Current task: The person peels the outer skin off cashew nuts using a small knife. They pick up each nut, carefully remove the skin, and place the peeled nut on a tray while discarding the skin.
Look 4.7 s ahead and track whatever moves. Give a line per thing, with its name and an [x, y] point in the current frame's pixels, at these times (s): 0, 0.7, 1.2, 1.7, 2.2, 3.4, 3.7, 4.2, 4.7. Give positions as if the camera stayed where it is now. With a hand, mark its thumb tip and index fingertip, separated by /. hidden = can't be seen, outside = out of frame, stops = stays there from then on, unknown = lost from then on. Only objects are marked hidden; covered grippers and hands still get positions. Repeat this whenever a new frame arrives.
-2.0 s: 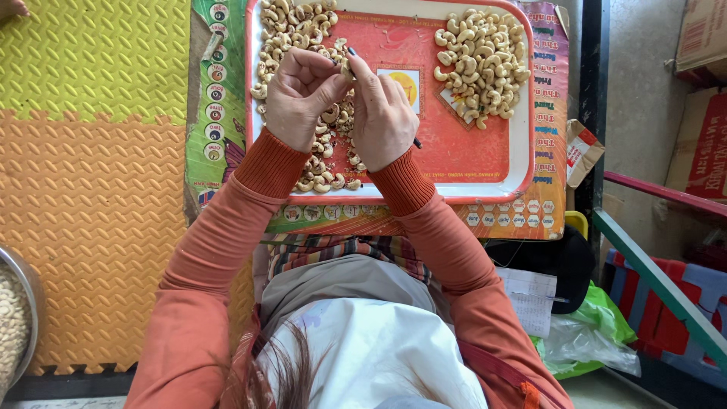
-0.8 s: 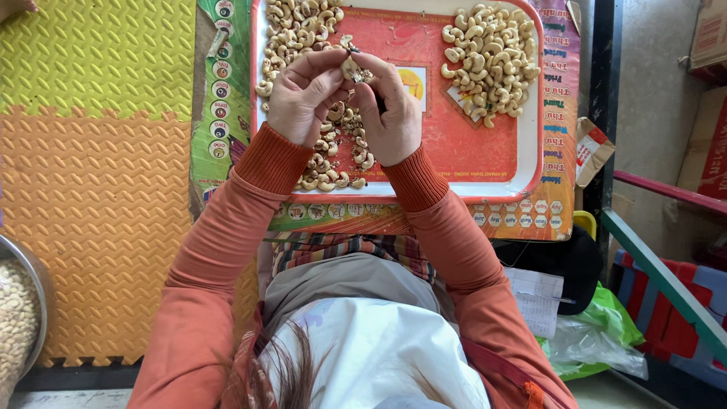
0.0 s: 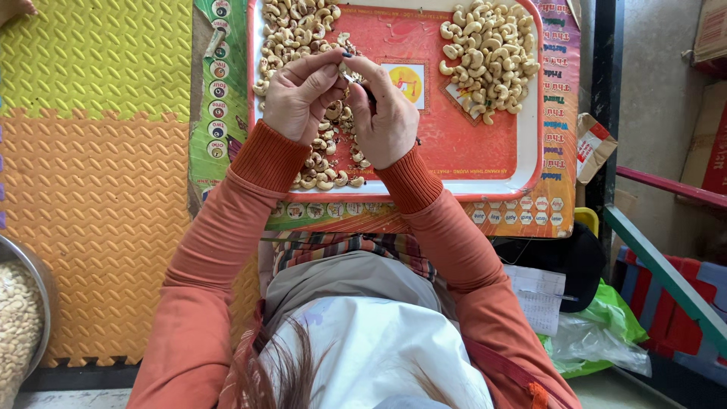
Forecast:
left hand: [332, 70]/[338, 53] [345, 79]/[346, 53] [342, 75]/[341, 52] [349, 80]/[348, 56] [350, 80]/[346, 57] [347, 81]/[351, 58] [343, 80]/[350, 59] [343, 76]/[342, 51] [350, 82]/[341, 61]

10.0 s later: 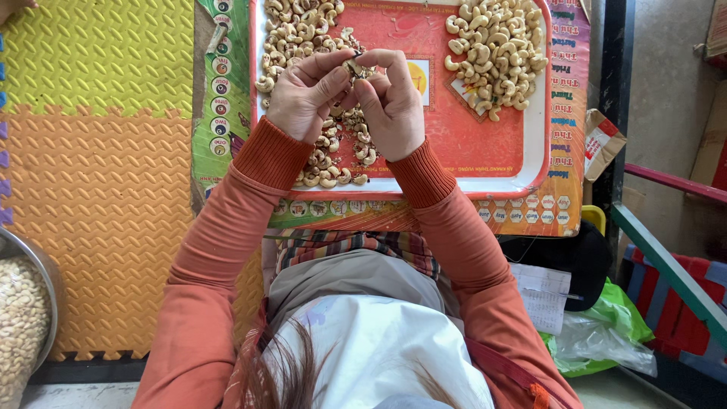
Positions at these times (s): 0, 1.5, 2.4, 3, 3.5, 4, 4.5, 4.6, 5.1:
cashew nut: [351, 67] [349, 62] [348, 59] [346, 63] [342, 67] [338, 57] hidden hidden hidden
left hand: [343, 73]/[348, 55] [343, 73]/[346, 48] [352, 72]/[340, 59] [349, 71]/[338, 64] [343, 72]/[334, 67] [335, 67]/[337, 44] [339, 69]/[335, 54] [345, 69]/[341, 58] [356, 137]/[346, 127]
right hand: [360, 82]/[362, 67] [361, 82]/[359, 54] [365, 81]/[362, 46] [365, 82]/[359, 52] [365, 91]/[353, 56] [372, 77]/[366, 45] [368, 79]/[360, 60] [373, 75]/[366, 52] [372, 78]/[367, 53]

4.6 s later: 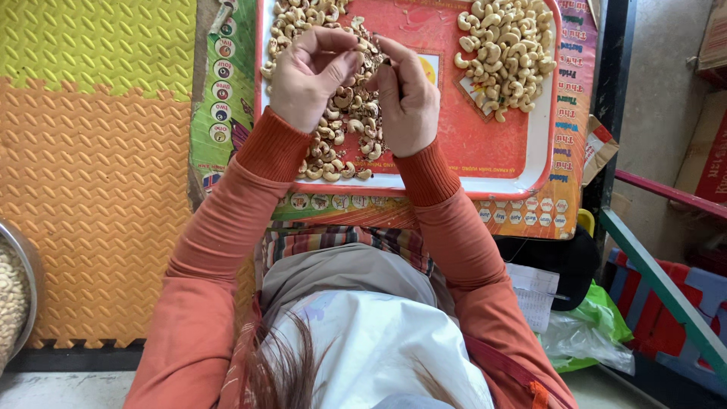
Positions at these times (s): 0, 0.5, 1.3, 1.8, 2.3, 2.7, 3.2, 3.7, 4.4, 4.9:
left hand: [358, 59]/[354, 47] [361, 130]/[352, 119] [354, 57]/[354, 41] [363, 62]/[363, 48] [361, 62]/[356, 55] [357, 65]/[351, 56] [359, 64]/[357, 54] [361, 65]/[364, 51] [352, 54]/[354, 30] [357, 61]/[360, 36]
right hand: [386, 67]/[380, 43] [385, 70]/[382, 44] [382, 72]/[373, 49] [379, 70]/[375, 47] [381, 69]/[373, 47] [381, 71]/[370, 50] [380, 70]/[375, 50] [380, 69]/[379, 64] [380, 72]/[379, 38] [372, 74]/[373, 44]

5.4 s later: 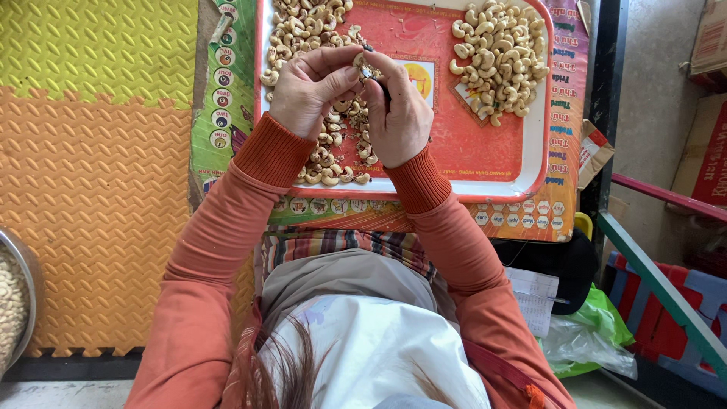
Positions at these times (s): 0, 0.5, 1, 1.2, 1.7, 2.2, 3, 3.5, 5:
small dark-handled knife: [386, 95] [386, 95] [390, 94] [390, 95] [387, 98] [387, 95] [395, 95] [386, 100] [519, 61]
left hand: [355, 71]/[359, 52] [358, 70]/[360, 49] [361, 74]/[359, 53] [362, 75]/[358, 55] [353, 71]/[355, 52] [352, 73]/[357, 54] [354, 71]/[347, 62] [347, 69]/[350, 54] [343, 53]/[340, 52]
right hand: [372, 80]/[369, 57] [371, 81]/[369, 56] [376, 77]/[367, 60] [376, 76]/[366, 61] [371, 82]/[369, 56] [373, 81]/[368, 61] [378, 84]/[366, 57] [371, 86]/[367, 59] [508, 46]/[507, 48]

